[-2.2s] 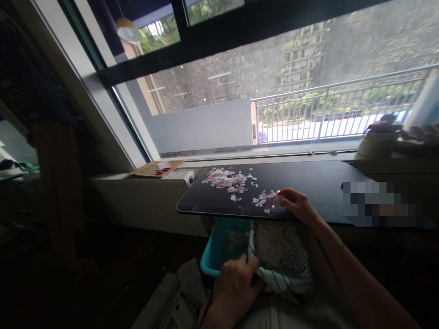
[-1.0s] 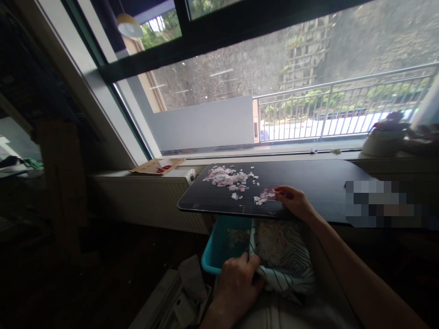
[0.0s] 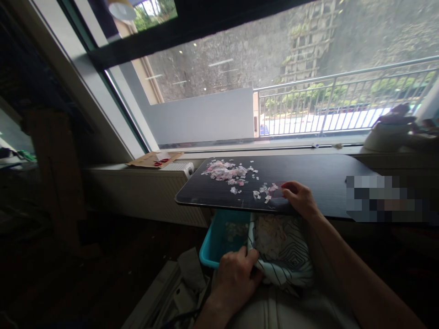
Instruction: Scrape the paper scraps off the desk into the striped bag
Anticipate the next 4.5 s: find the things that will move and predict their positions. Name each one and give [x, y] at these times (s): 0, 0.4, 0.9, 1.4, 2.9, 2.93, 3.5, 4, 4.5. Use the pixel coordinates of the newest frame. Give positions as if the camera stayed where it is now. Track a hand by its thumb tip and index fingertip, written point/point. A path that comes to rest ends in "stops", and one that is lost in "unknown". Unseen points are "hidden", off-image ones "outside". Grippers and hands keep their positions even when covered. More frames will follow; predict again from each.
red translucent plastic scraper: [278, 191] [275, 196] [273, 197] [268, 189] [266, 193] [266, 193] [265, 194] [262, 197] [258, 197]
right hand: [283, 190]/[281, 189] [282, 192]/[280, 191] [280, 194]/[277, 193] [273, 190]/[271, 187] [270, 193]/[270, 190] [270, 192]/[269, 190] [270, 193]/[269, 192] [267, 197]/[266, 196] [262, 198]/[261, 197]

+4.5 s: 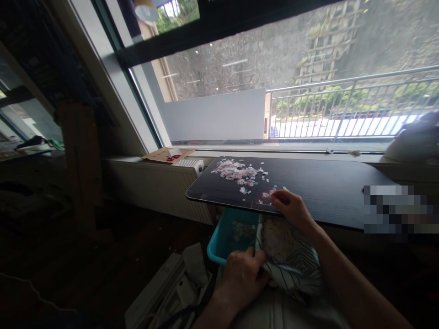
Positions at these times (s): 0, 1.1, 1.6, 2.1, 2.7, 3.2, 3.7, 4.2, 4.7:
red translucent plastic scraper: [268, 198] [271, 197] [287, 198] [289, 202] [292, 202] [290, 190] [280, 196] [270, 202] [272, 201]
small cluster of paper scraps: [270, 195] [270, 194] [275, 192] [276, 193] [279, 190] [276, 191] stops
left hand: [263, 272]/[261, 265] [263, 271]/[261, 265] [262, 271]/[261, 264] [262, 270]/[260, 265] [255, 266]/[259, 260] [260, 270]/[261, 265] stops
right hand: [271, 200]/[270, 199] [276, 196]/[275, 195] [291, 199]/[291, 197] [295, 201]/[294, 201] [299, 202]/[296, 201] [294, 190]/[293, 187] [284, 196]/[282, 192] [279, 202]/[276, 199] [277, 204]/[274, 201]

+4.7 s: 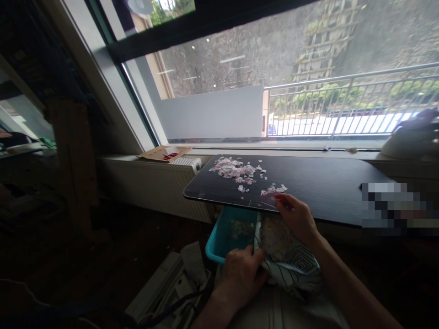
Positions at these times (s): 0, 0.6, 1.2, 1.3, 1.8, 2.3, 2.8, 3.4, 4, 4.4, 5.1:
red translucent plastic scraper: [270, 199] [268, 198] [259, 205] [268, 193] [274, 185] [283, 187] [276, 191] [275, 189] [284, 188] [276, 190] [265, 194]
right hand: [275, 202]/[273, 199] [275, 199]/[273, 195] [268, 205]/[265, 202] [271, 198]/[268, 195] [280, 186]/[278, 185] [288, 189]/[286, 187] [282, 193]/[279, 190] [281, 190]/[279, 188] [289, 189]/[288, 187] [280, 192]/[278, 190] [268, 198]/[266, 197]

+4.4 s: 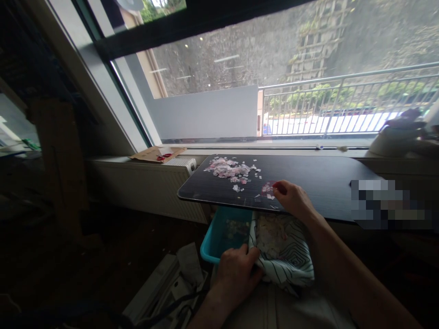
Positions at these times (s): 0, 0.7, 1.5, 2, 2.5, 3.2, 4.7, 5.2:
red translucent plastic scraper: [270, 189] [259, 194] [254, 198] [275, 183] [285, 183] [292, 187] [278, 184] [278, 184]
right hand: [274, 191]/[273, 189] [262, 197]/[260, 196] [261, 196]/[260, 196] [278, 185]/[277, 185] [291, 185]/[290, 185] [298, 187]/[297, 188] [282, 184]/[281, 186] [282, 184]/[281, 185]

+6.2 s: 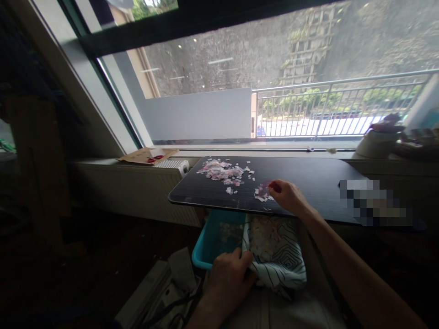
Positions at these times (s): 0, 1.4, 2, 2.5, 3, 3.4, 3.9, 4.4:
red translucent plastic scraper: [265, 188] [266, 186] [275, 184] [277, 185] [268, 191] [287, 188] [287, 190] [277, 186]
small cluster of paper scraps: [263, 194] [265, 194] [273, 197] stops
right hand: [270, 189]/[269, 190] [270, 186]/[269, 187] [280, 187]/[280, 187] [281, 187]/[281, 188] [271, 190]/[271, 191] [292, 189]/[290, 190] [291, 191]/[290, 191] [282, 188]/[281, 188]

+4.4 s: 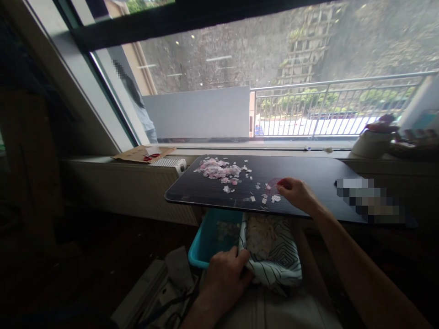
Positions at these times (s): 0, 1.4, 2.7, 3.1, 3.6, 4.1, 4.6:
red translucent plastic scraper: [274, 186] [268, 189] [263, 186] [257, 187] [262, 189] [267, 189] [253, 188]
small cluster of paper scraps: [268, 196] [265, 196] [262, 197] [261, 198] [260, 197] [262, 197] [258, 197]
right hand: [278, 187]/[277, 187] [271, 189]/[271, 189] [268, 186]/[267, 186] [261, 187]/[261, 187] [267, 190]/[267, 189] [268, 190]/[268, 190] [258, 187]/[258, 187]

